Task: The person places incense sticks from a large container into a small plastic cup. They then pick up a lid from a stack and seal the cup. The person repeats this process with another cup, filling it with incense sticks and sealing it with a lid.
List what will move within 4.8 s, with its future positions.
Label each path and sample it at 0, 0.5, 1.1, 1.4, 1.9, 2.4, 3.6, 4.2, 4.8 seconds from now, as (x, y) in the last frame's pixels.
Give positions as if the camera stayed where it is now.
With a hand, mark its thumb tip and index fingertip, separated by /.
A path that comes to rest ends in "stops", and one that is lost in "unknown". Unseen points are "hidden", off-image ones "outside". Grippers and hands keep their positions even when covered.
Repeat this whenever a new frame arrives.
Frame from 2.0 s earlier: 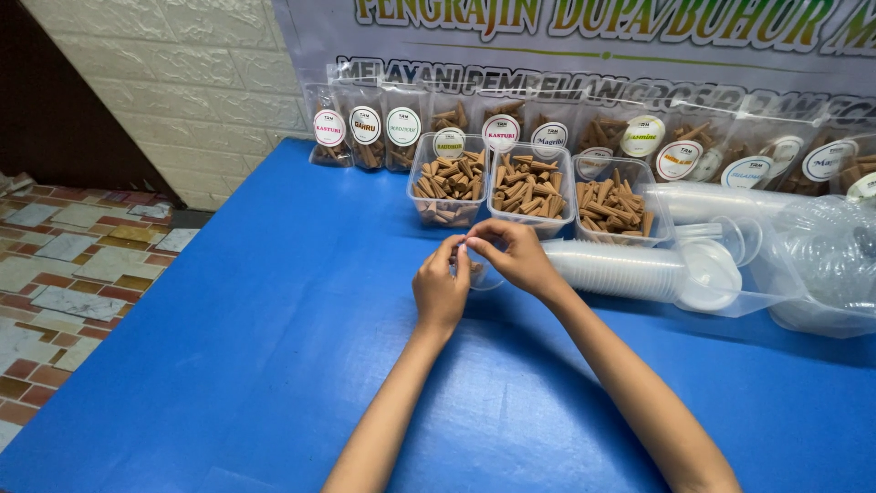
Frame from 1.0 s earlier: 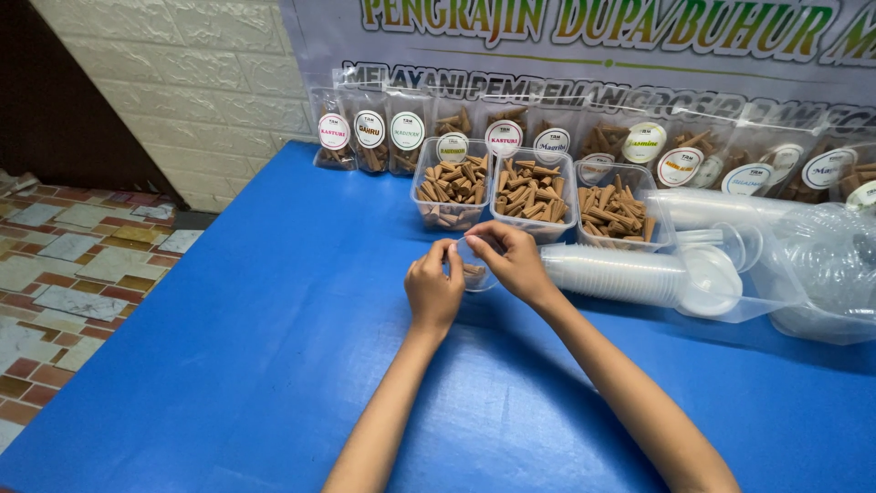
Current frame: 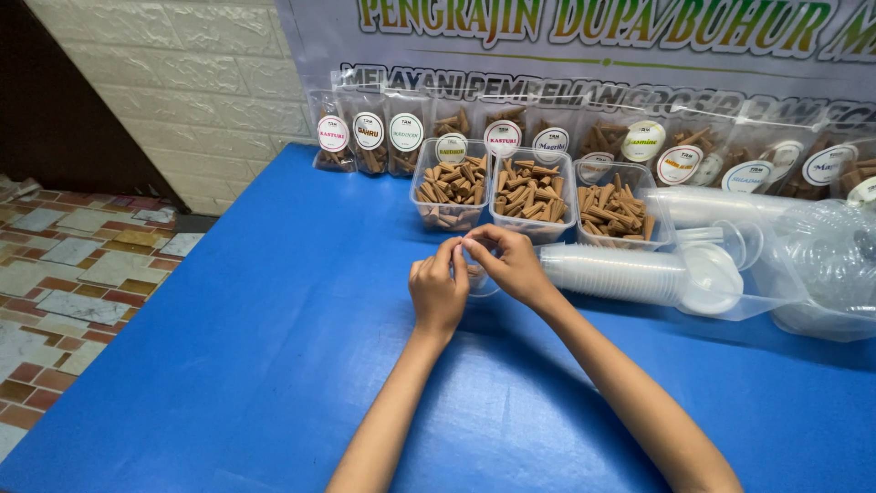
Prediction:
small clear plastic cup: (478, 278) (478, 276) (474, 278) (473, 273) (476, 272) (477, 272) (460, 276) (459, 274) (459, 265)
clear round plastic lid: (476, 267) (477, 265) (473, 267) (470, 259) (478, 258) (477, 258) (459, 260) (459, 265) (460, 253)
left hand: (459, 249)/(462, 244) (461, 249)/(464, 242) (455, 246)/(459, 247) (448, 245)/(453, 246) (454, 248)/(458, 242) (455, 248)/(460, 241) (295, 292)/(343, 262) (225, 342)/(241, 276) (266, 457)/(222, 379)
right hand: (464, 241)/(463, 239) (467, 240)/(465, 241) (467, 238)/(463, 241) (471, 233)/(466, 234) (471, 235)/(466, 236) (475, 234)/(469, 238) (461, 266)/(450, 261) (464, 297)/(456, 273) (469, 281)/(459, 259)

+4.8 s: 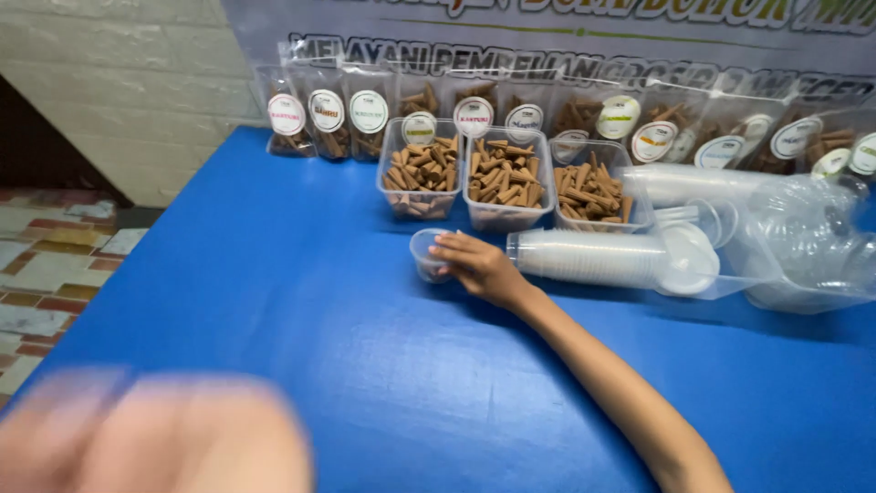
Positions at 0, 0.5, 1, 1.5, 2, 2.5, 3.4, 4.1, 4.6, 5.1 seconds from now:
small clear plastic cup: (433, 259) (448, 263) (442, 261) (442, 256) (436, 260) (451, 262) (454, 253) (449, 261) (447, 268) (419, 270)
clear round plastic lid: (433, 246) (449, 246) (441, 241) (438, 238) (432, 241) (450, 241) (451, 233) (450, 245) (444, 250) (414, 251)
left hand: outside/(155, 434) (431, 300)/(434, 226) (426, 282)/(427, 234) (430, 279)/(422, 233) (434, 278)/(416, 236) (445, 287)/(443, 242) (435, 274)/(435, 227) (429, 278)/(438, 240) (433, 284)/(437, 250) (402, 291)/(414, 256)
right hand: (443, 274)/(431, 253) (457, 258)/(447, 239) (442, 275)/(439, 231) (443, 272)/(439, 227) (445, 271)/(450, 218) (448, 281)/(447, 218) (461, 273)/(465, 190) (455, 277)/(442, 208) (460, 279)/(443, 254) (439, 286)/(415, 255)

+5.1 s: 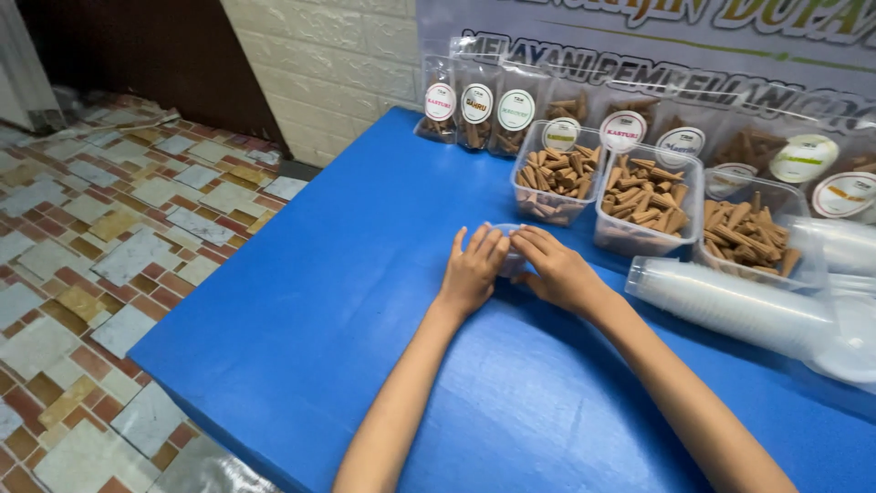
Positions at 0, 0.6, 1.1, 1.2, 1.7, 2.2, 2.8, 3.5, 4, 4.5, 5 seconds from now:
small clear plastic cup: (508, 255) (477, 231) (488, 197) (490, 196) (489, 180) (494, 170) (491, 167) (490, 168) (492, 170) (500, 168) (480, 157)
clear round plastic lid: (508, 236) (478, 218) (490, 186) (491, 185) (490, 171) (495, 161) (493, 158) (492, 159) (493, 162) (502, 161) (481, 150)
left hand: (486, 271)/(507, 240) (450, 257)/(467, 220) (469, 230)/(475, 188) (469, 228)/(472, 182) (464, 227)/(472, 198) (455, 219)/(469, 195) (458, 219)/(463, 196) (459, 224)/(467, 204) (476, 219)/(469, 181) (497, 208)/(503, 160) (482, 223)/(475, 193)
right hand: (523, 274)/(508, 238) (480, 245)/(476, 221) (475, 219)/(478, 195) (478, 221)/(478, 192) (480, 220)/(478, 178) (479, 205)/(485, 171) (478, 201)/(503, 151) (465, 196)/(499, 155) (460, 240)/(485, 205) (471, 259)/(496, 226) (505, 245)/(534, 209)

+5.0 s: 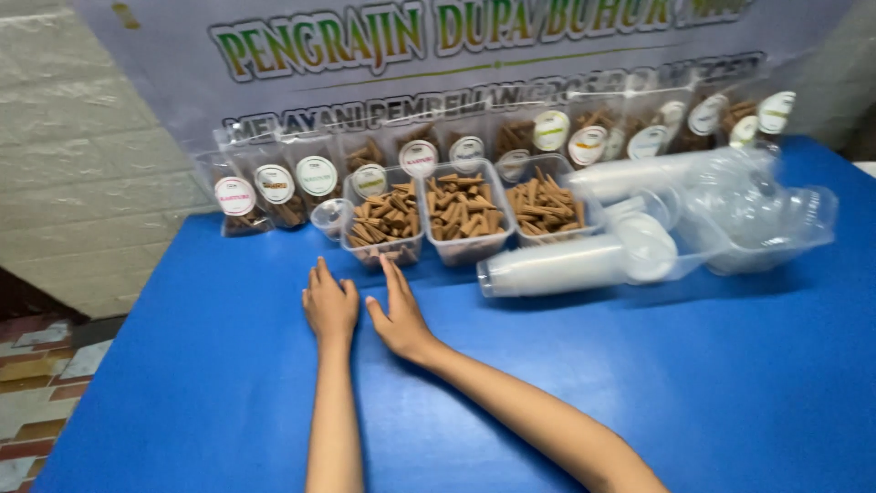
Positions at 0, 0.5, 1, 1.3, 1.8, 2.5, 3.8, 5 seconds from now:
small clear plastic cup: hidden (454, 284) (454, 284) (454, 284) (462, 275) (381, 295) (342, 314) (358, 314)
left hand: (343, 285)/(322, 261) (403, 313)/(400, 291) (438, 328)/(426, 305) (452, 318)/(428, 271) (465, 303)/(457, 258) (407, 304)/(367, 270) (378, 317)/(350, 290) (391, 320)/(347, 290)
right hand: (371, 299)/(380, 254) (426, 329)/(416, 282) (466, 357)/(436, 331) (465, 346)/(444, 316) (468, 342)/(461, 292) (457, 355)/(436, 314) (342, 308)/(329, 293) (334, 254)/(361, 249)

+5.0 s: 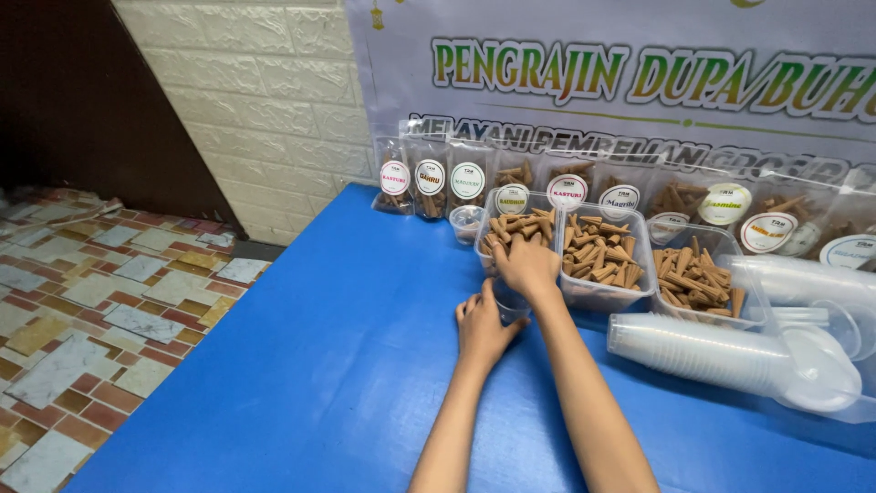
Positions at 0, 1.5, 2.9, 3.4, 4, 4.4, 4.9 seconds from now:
brown incense cone: hidden hidden (500, 272) (514, 291) (510, 296) (507, 299) (519, 315)
left hand: (525, 321)/(492, 280) (536, 325)/(501, 284) (534, 311)/(496, 276) (532, 310)/(495, 276) (531, 318)/(512, 295) (529, 331)/(498, 289) (525, 330)/(499, 278)
right hand: (494, 243)/(514, 248) (472, 251)/(505, 254) (499, 290)/(500, 282) (495, 246)/(502, 239) (491, 244)/(501, 264) (507, 252)/(501, 247) (509, 255)/(503, 257)

